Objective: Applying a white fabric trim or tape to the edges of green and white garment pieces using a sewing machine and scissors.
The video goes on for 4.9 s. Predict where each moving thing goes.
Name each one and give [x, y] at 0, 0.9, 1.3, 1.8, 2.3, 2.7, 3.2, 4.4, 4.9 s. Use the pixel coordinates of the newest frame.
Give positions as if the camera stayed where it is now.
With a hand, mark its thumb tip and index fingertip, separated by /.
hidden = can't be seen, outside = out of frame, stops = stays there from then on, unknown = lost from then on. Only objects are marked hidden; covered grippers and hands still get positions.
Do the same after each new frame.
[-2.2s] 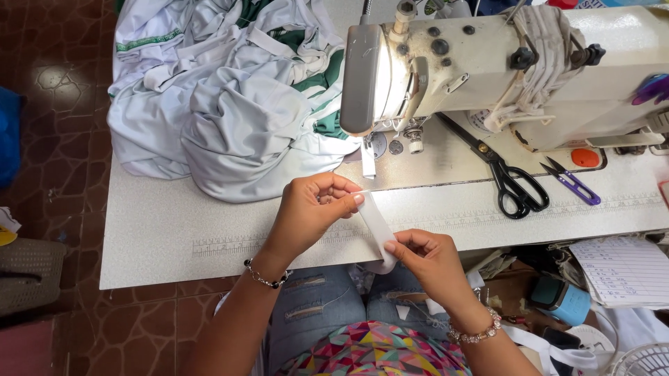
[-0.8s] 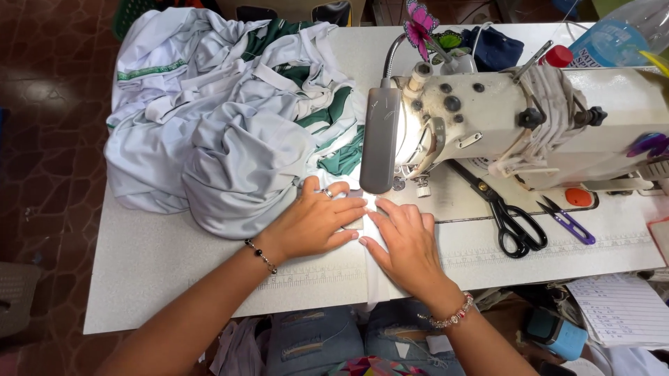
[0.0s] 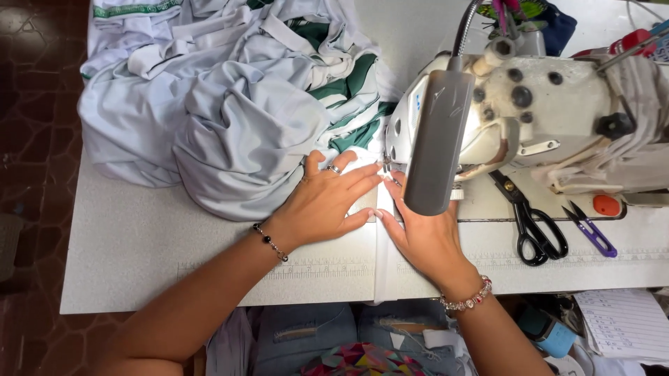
green and white jersey: hidden hidden [236, 374] outside [242, 238] [212, 246] [196, 252] [218, 242] [141, 315]
left hand: [372, 209]/[380, 182] [331, 263]/[348, 254] outside/[213, 366] outside unknown
right hand: [379, 215]/[387, 184] [393, 346]/[400, 357] [374, 346]/[371, 339] outside/[235, 361] [392, 295]/[394, 293] outside [294, 286]/[294, 265] [310, 247]/[312, 235] [289, 345]/[292, 346]

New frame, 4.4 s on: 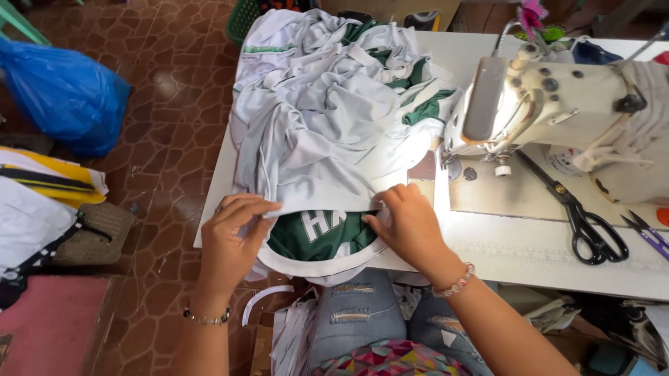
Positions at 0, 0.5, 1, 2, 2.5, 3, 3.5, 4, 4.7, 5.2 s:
white fabric trim strip: [442, 204] [442, 204] [442, 204] [445, 186] [443, 186] [444, 188] [443, 215] [444, 206] [480, 197] [470, 203]
green and white jersey: [314, 193] [285, 197] [329, 211] [329, 205] [325, 203] [325, 201] [328, 202] [333, 200] stops
left hand: [266, 215]/[276, 206] [236, 109]/[247, 102] [418, 163]/[427, 156] [404, 206]/[399, 194] [408, 201]/[428, 196] [415, 193]/[410, 197] [425, 193]/[421, 199] [417, 208]/[436, 195] [427, 202]/[447, 189] [422, 196]/[438, 187]
right hand: [376, 215]/[378, 205] [366, 250]/[366, 258] [409, 304]/[419, 311] [428, 211]/[430, 198] [432, 215]/[435, 205] [425, 218]/[431, 206] [439, 235]/[455, 239] [447, 226]/[452, 230] [483, 202]/[486, 194] [479, 214]/[479, 210]

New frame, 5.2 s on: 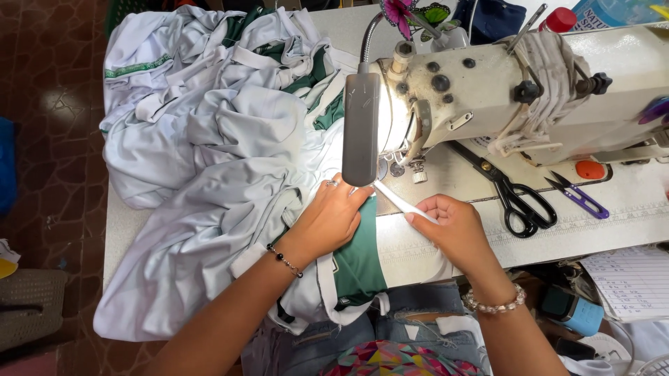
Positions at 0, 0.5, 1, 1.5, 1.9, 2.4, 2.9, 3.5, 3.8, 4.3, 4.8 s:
white fabric trim strip: [402, 205] [380, 213] [370, 210] [399, 186] [381, 210] [378, 217] [373, 224] [373, 204] [382, 198] [388, 233] [421, 208]
left hand: [353, 207]/[369, 192] [356, 218]/[367, 198] [359, 222]/[353, 217] [359, 214]/[380, 193] [355, 216]/[368, 197] [360, 214]/[365, 204] [353, 216]/[369, 200] [353, 202]/[367, 187] [353, 196]/[371, 179] [371, 257]/[374, 225] [378, 252]/[387, 226]
right hand: [412, 217]/[413, 211] [379, 229]/[376, 221] [369, 224]/[365, 219] [413, 197]/[405, 195] [386, 223]/[380, 218] [377, 230]/[378, 223] [370, 242]/[374, 240] [370, 220]/[378, 221] [385, 218]/[387, 215] [389, 264]/[396, 252] [432, 235]/[438, 228]

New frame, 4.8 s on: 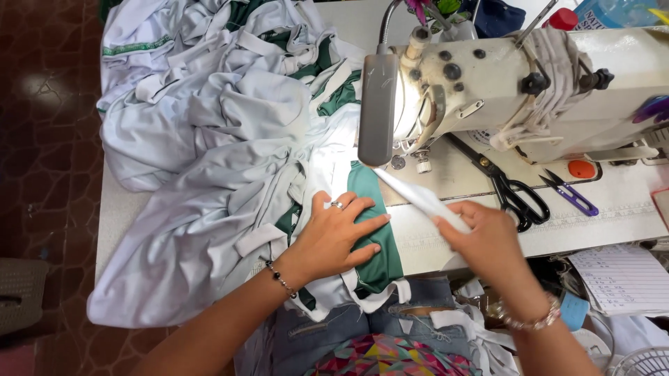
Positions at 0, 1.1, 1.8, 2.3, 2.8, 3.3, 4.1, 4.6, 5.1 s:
white fabric trim strip: [420, 198] [389, 219] [370, 189] [383, 214] [479, 221] [425, 211] [425, 211] [425, 211] [419, 189]
green and white jersey: [261, 221] [268, 218] [255, 206] [246, 187] [250, 208] [253, 212] [271, 226] [264, 221] [259, 219]
left hand: [377, 241]/[386, 215] [359, 222]/[376, 210] [352, 198]/[369, 182] [349, 179]/[347, 143] [317, 259]/[317, 249] [322, 227]/[326, 226] [390, 256]/[378, 256] [370, 277]/[364, 242] [379, 255]/[390, 224]
right hand: [430, 225]/[436, 219] [400, 252]/[407, 259] [388, 219]/[389, 221] [402, 216]/[393, 218] [570, 265]/[557, 246] [383, 238]/[379, 228] [419, 249]/[404, 244] [435, 247]/[428, 245] [442, 199]/[443, 197]

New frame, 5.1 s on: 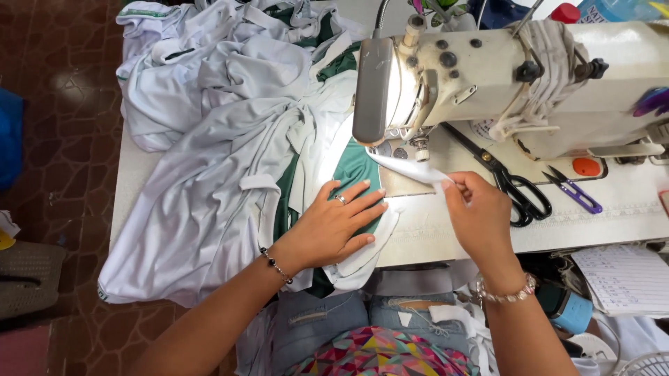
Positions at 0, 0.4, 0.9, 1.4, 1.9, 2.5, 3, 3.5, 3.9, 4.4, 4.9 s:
white fabric trim strip: [416, 171] [381, 203] [381, 205] [376, 201] [375, 189] [436, 181] [454, 182] stops
green and white jersey: [261, 198] [264, 196] [266, 194] [261, 193] [255, 189] [256, 183] [259, 187] [266, 188] stops
left hand: [377, 237]/[388, 207] [359, 202]/[378, 182] [351, 208]/[374, 197] [353, 209]/[375, 198] [347, 186]/[369, 175] [348, 139]/[353, 112] [326, 209]/[343, 204] [343, 235]/[337, 243] [372, 232]/[360, 232] [361, 244]/[375, 224] [390, 215]/[371, 209]
right hand: [441, 186]/[442, 184] [383, 228]/[383, 231] [386, 231]/[390, 240] [388, 236]/[389, 233] [378, 202]/[378, 198] [457, 206]/[459, 174] [409, 202]/[390, 193] [381, 245]/[379, 242] [382, 260]/[388, 261] [374, 259]/[373, 292] [373, 265]/[373, 295]

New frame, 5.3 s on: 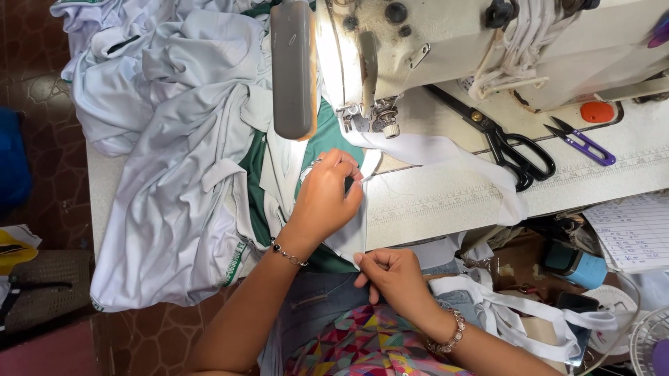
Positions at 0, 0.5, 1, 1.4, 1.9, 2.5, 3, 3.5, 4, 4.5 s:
white fabric trim strip: [444, 153] [444, 153] [444, 153] [444, 153] [444, 153] [444, 153] [403, 149] [376, 172] [366, 189] [359, 189]
left hand: [353, 184]/[355, 184] [364, 179]/[362, 180] [358, 202]/[362, 183] [353, 193]/[363, 180] [349, 193]/[355, 187] [346, 194]/[359, 183] [331, 195]/[354, 184] [332, 194]/[355, 183] [314, 192]/[348, 188] [315, 190]/[342, 193]
right hand: [354, 254]/[356, 285] [354, 257]/[356, 283] [375, 222]/[369, 215] [366, 222]/[369, 210] [362, 221]/[366, 211] [361, 227]/[365, 211] [408, 171]/[412, 159] [376, 187]/[379, 190] [359, 215]/[371, 219] [363, 210]/[376, 230]

